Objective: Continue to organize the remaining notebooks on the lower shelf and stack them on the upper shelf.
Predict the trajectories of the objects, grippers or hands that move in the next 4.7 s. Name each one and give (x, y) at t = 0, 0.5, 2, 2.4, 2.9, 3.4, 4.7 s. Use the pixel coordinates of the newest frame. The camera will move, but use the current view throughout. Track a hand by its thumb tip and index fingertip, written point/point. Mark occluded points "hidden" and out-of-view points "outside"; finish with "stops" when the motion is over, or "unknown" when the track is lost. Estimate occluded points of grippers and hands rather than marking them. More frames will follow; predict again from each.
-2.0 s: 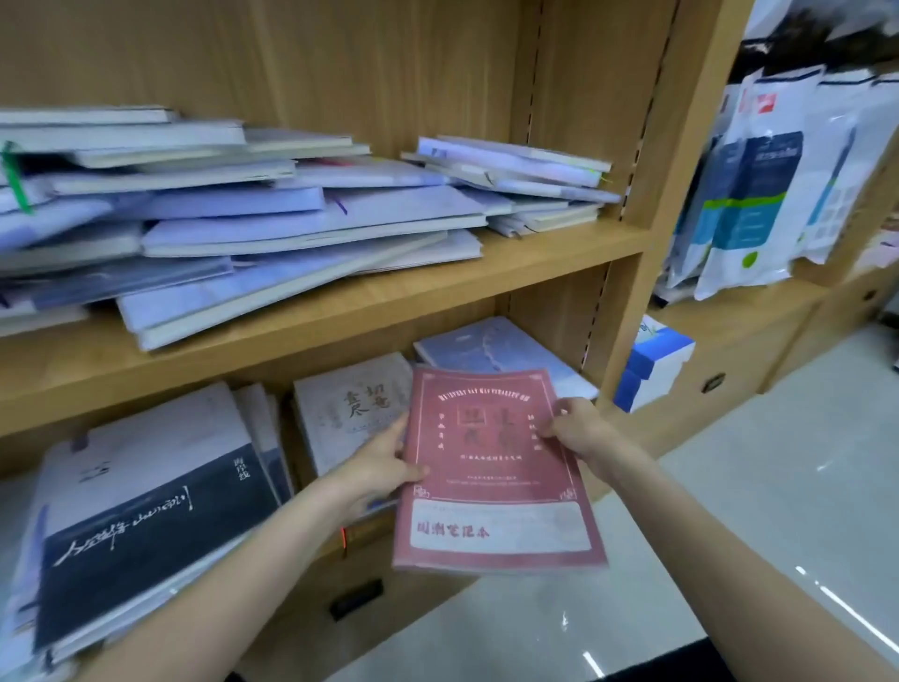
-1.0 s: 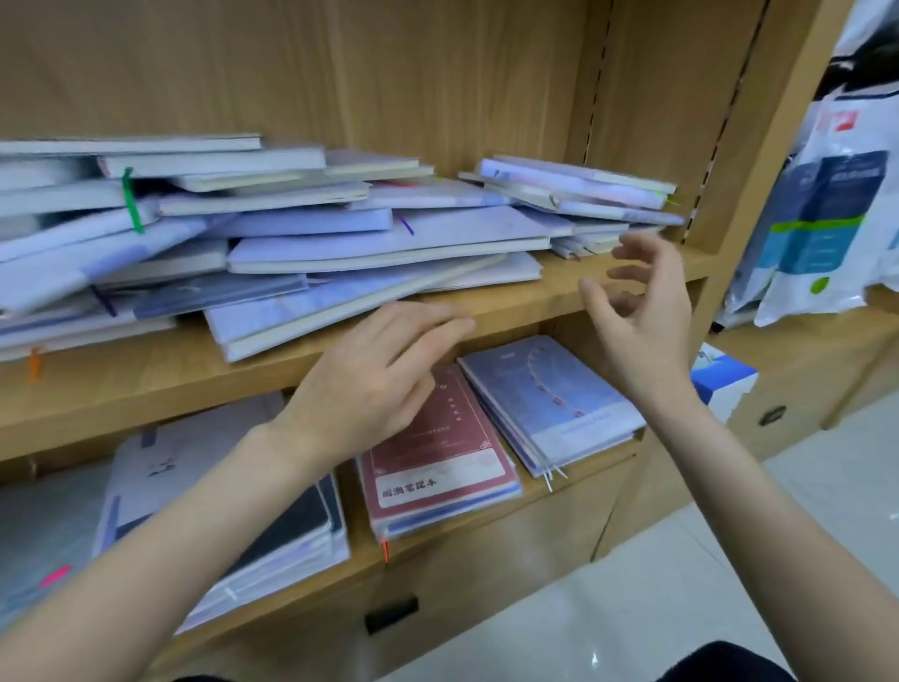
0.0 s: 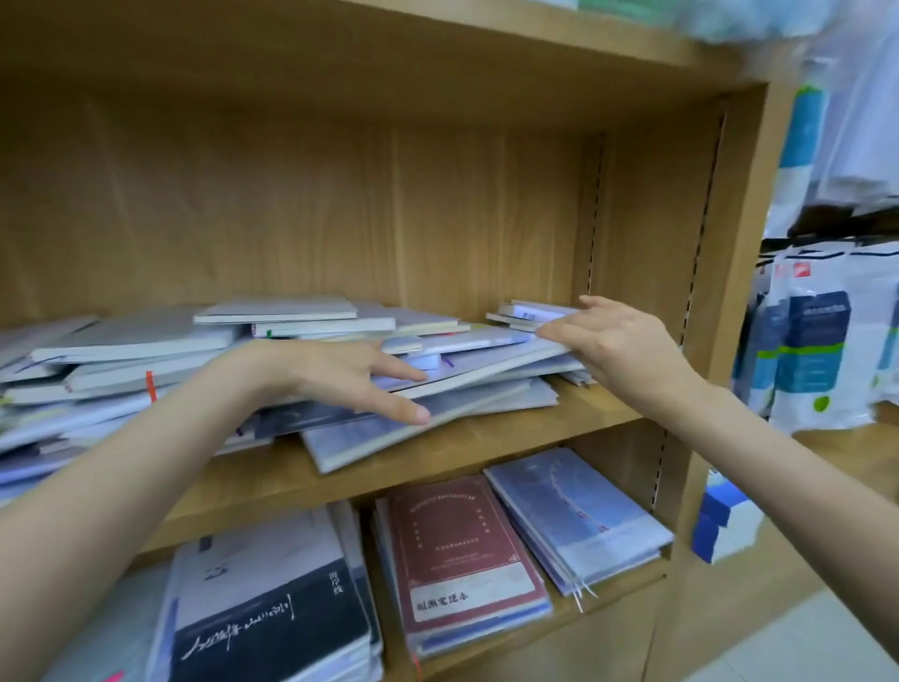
large lilac notebook with green sticker: (471, 366) (520, 438) (451, 544) stops
blue Ferris wheel notebook: hidden hidden (466, 373) (466, 373) (431, 379) (452, 362) (569, 600)
left hand: (432, 429)/(444, 386) (482, 583)/(513, 451) (420, 599)/(421, 552) (427, 489)/(455, 468) (328, 396)/(377, 336) (334, 338)/(431, 321) (482, 597)/(523, 548)
right hand: (578, 334)/(550, 327) (636, 417)/(688, 388) (526, 577)/(520, 550) (566, 414)/(568, 397) (471, 373)/(468, 357) (515, 349)/(480, 344) (648, 674)/(651, 591)

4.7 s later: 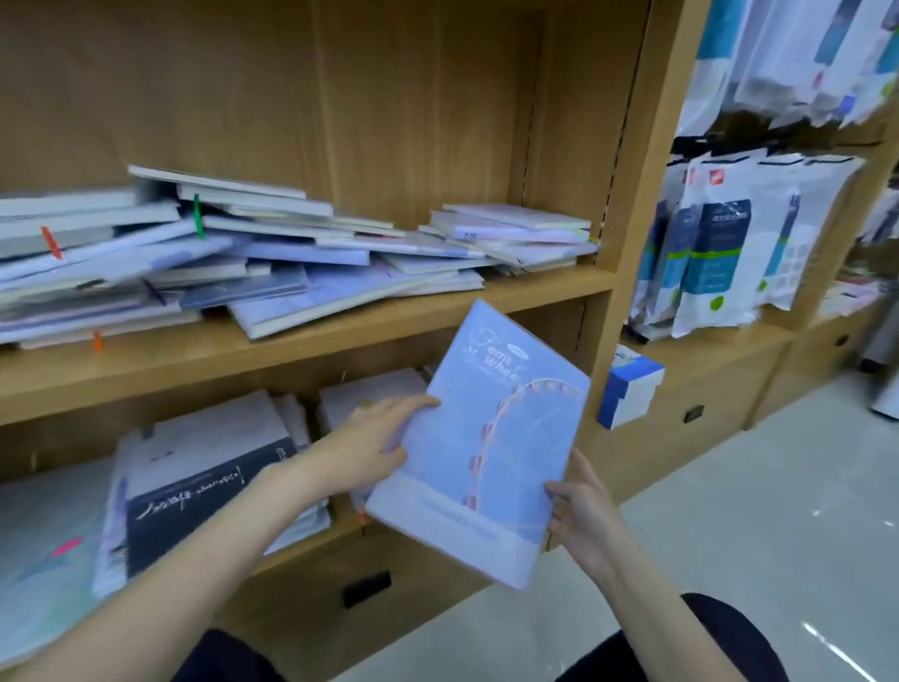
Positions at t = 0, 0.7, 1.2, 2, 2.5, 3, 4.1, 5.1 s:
blue Ferris wheel notebook: (485, 443) (498, 382) (496, 386) (485, 377) stops
glossy white-lavender notebook: (393, 245) (393, 245) (393, 245) (384, 242) (353, 217) (416, 261) (423, 236) (423, 236)
thick light blue notebook: (298, 253) (298, 253) (298, 253) (298, 253) (298, 253) (298, 253) (309, 244) (308, 201)
bunch of small white notebooks with green ribbon: (260, 205) (260, 205) (260, 205) (260, 205) (260, 205) (273, 208) (295, 209) (286, 151)
blue-white notebook with mountain picture: (126, 264) (126, 264) (126, 264) (126, 264) (126, 264) (126, 264) (126, 264) (171, 248)
left hand: (409, 440)/(445, 402) (457, 410)/(439, 375) (478, 425)/(471, 397) (308, 271)/(334, 237) (201, 219)/(253, 169) (263, 235)/(285, 199) (261, 204)/(285, 159) (255, 176)/(237, 145)
right hand: (543, 490)/(552, 435) (537, 361)/(553, 342) (510, 409)/(524, 393) (404, 258)/(415, 238) (394, 211)/(383, 206) (507, 277)/(476, 257) (343, 257)/(351, 235) (371, 205)/(379, 179)

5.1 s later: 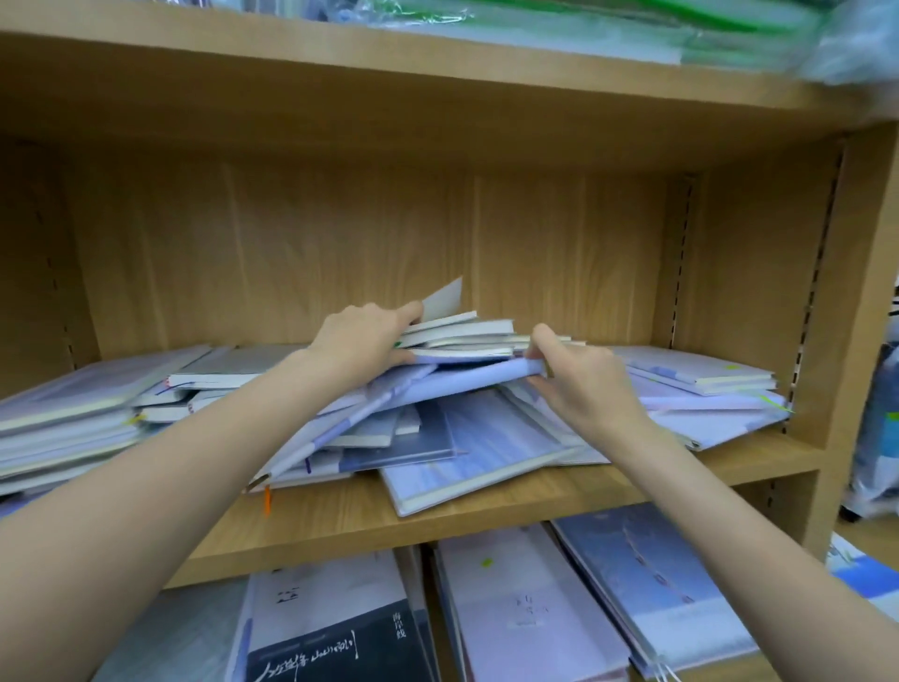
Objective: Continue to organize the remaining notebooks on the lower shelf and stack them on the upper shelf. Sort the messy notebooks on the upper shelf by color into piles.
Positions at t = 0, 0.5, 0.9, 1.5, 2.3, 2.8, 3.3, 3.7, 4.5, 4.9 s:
thick light blue notebook: (471, 380) (466, 399) (489, 404) (604, 326) (441, 267) (432, 382) stops
bunch of small white notebooks with green ribbon: (457, 335) (455, 358) (489, 418) stops
blue-white notebook with mountain picture: (344, 419) (397, 395) (407, 410) (387, 431) (377, 439) (291, 470) (351, 300) (441, 331) (432, 360) (432, 360)
left hand: (421, 347)/(409, 320) (378, 423)/(377, 397) (381, 422)/(396, 403) (353, 453)/(393, 415) (363, 456)/(402, 415) (228, 479)/(275, 437) (244, 388)/(243, 358) (337, 370)/(341, 359) (184, 477)/(183, 404) (103, 449)/(41, 369)
right hand: (527, 376)/(539, 355) (529, 394)/(518, 373) (570, 351)/(562, 330) (694, 304)/(713, 258) (540, 250)/(538, 209) (341, 478)/(337, 458) (376, 260)/(382, 263) (491, 302)/(491, 275) (321, 428)/(331, 368) (252, 420)/(266, 369)

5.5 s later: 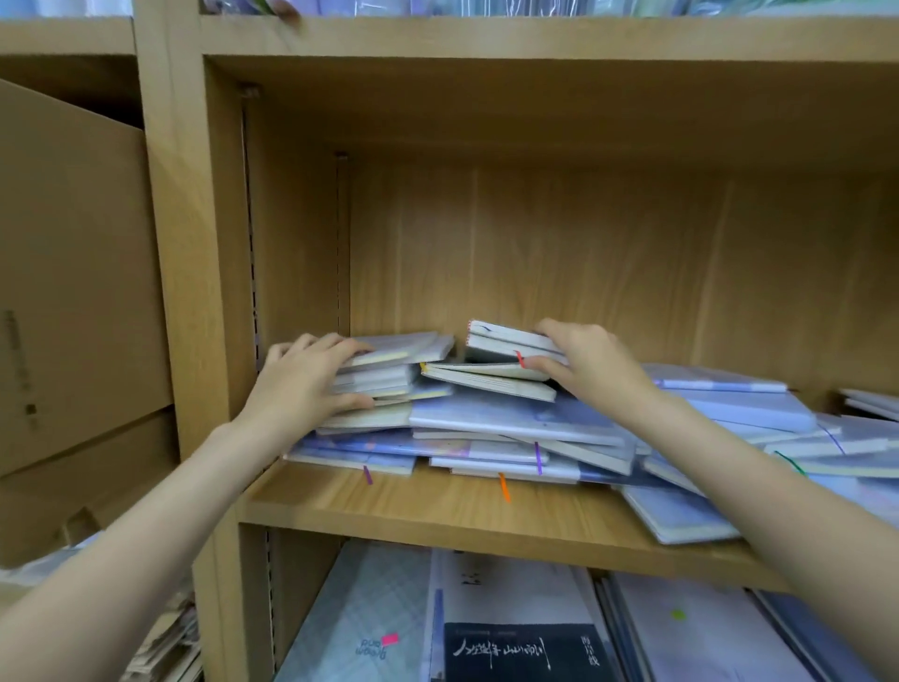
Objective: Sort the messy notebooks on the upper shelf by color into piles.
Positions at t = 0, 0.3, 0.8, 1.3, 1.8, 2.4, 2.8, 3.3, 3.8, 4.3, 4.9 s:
pale notebook with blue square and pink sticker: (506, 416) (468, 422) (573, 282) (650, 293) (546, 371) (731, 375) (724, 380) stops
stack of grey notebooks with red ribbon: (517, 345) (520, 388) (520, 388) (520, 388) (520, 388) (520, 388) (520, 388) (508, 389) (523, 393) (511, 371) (498, 410)
grey notebook with purple ribbon: (590, 453) (590, 453) (590, 453) (590, 453) (590, 453) (590, 453) (590, 453) (590, 453) (574, 450) (558, 423) (590, 215)
left hand: (380, 388)/(374, 333) (381, 384)/(376, 334) (380, 401)/(373, 345) (394, 391)/(399, 328) (356, 416)/(351, 369) (421, 430)/(423, 398) (416, 422)/(413, 368) (431, 433)/(435, 390) (482, 437)/(487, 381) (468, 381)/(477, 339) (457, 421)/(418, 339)
right hand: (520, 357)/(532, 338) (503, 451)/(493, 432) (582, 219)/(591, 216) (609, 293)/(616, 285) (592, 411)/(532, 373) (625, 364)/(632, 361) (538, 413)/(532, 373) (543, 415)/(538, 373) (578, 479)/(593, 431) (621, 428)/(601, 424) (660, 221)/(644, 189)

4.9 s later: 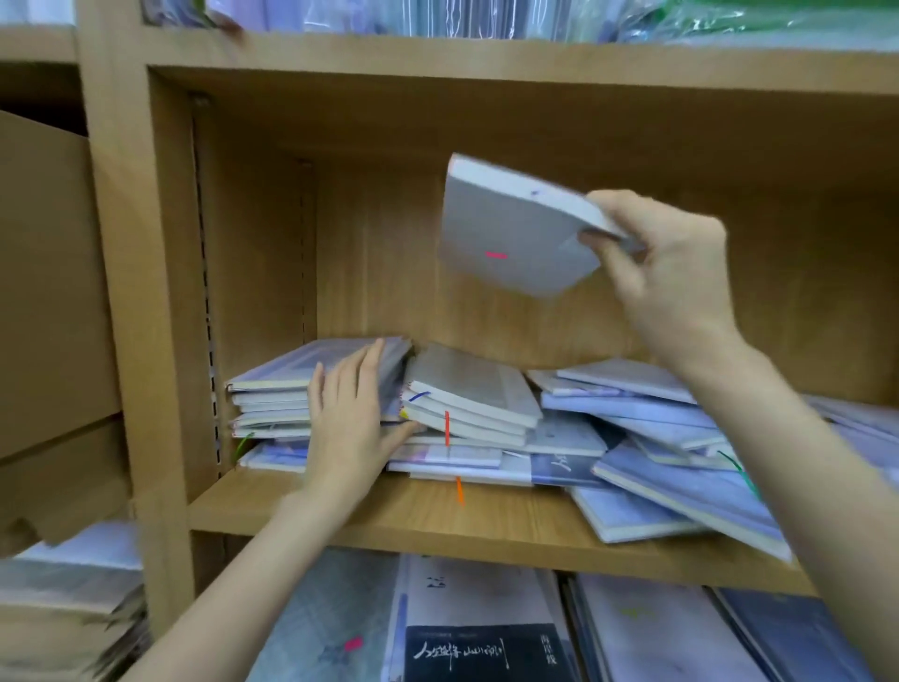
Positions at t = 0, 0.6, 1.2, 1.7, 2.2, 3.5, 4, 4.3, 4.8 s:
stack of grey notebooks with red ribbon: (471, 394) (471, 394) (471, 394) (471, 394) (471, 394) (475, 420) (482, 415) (467, 399) (467, 399)
grey notebook with purple ribbon: (527, 228) (455, 378) (490, 383) stops
lavender notebook with pale border: (309, 363) (309, 363) (296, 328) (294, 352) (298, 354) (319, 362) stops
navy and white calligraphy notebook: (541, 468) (541, 468) (541, 468) (541, 468) (541, 468) (541, 468) (488, 488) (537, 488) (530, 413)
left hand: (414, 426)/(375, 345) (299, 467)/(269, 403) (275, 465)/(263, 410) (269, 473)/(265, 420) (263, 480)/(263, 428) (428, 448)/(472, 363) (433, 440)/(455, 364) (455, 464)/(461, 432) (451, 419)/(457, 439)
right hand: (592, 234)/(579, 204) (435, 376)/(439, 359) (340, 327)/(356, 341) (331, 352)/(355, 362) (325, 354)/(346, 348) (499, 467)/(501, 467) (513, 494)/(504, 471) (543, 491)/(550, 474) (552, 391)/(556, 392)

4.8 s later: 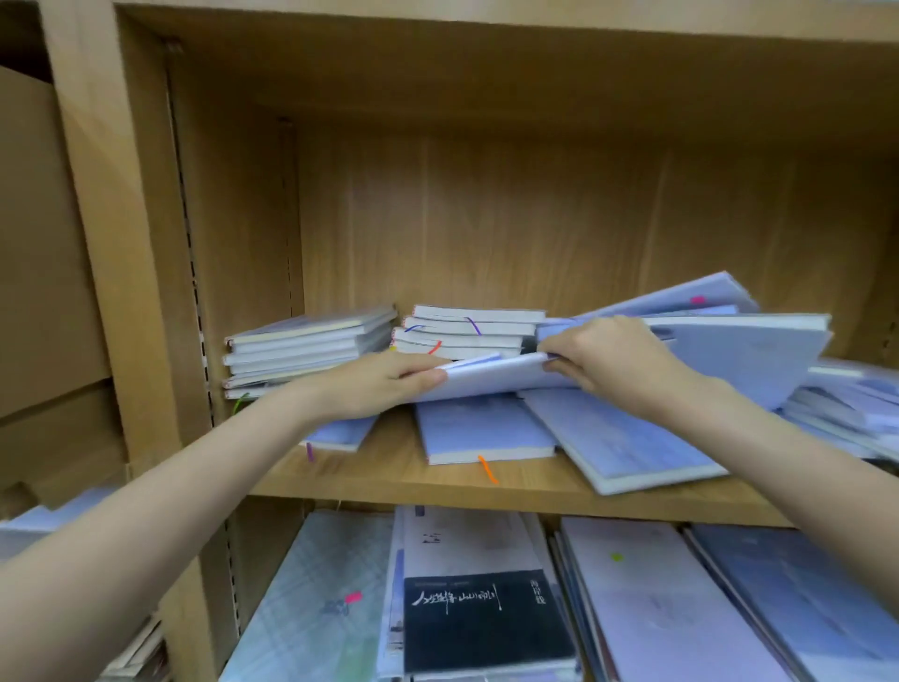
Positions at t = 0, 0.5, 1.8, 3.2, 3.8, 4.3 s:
navy and white calligraphy notebook: (520, 368) (553, 445) (429, 505) (511, 672) (334, 590) (331, 593)
left hand: (444, 375)/(450, 395) (515, 463)/(533, 426) (302, 541)/(344, 507) outside/(425, 612) (309, 598)/(309, 553) (343, 674)/(345, 619)
right hand: (541, 346)/(544, 348) (588, 492)/(596, 458) (576, 557)/(526, 471) outside/(572, 640) (371, 585)/(391, 536) (380, 671)/(402, 581)

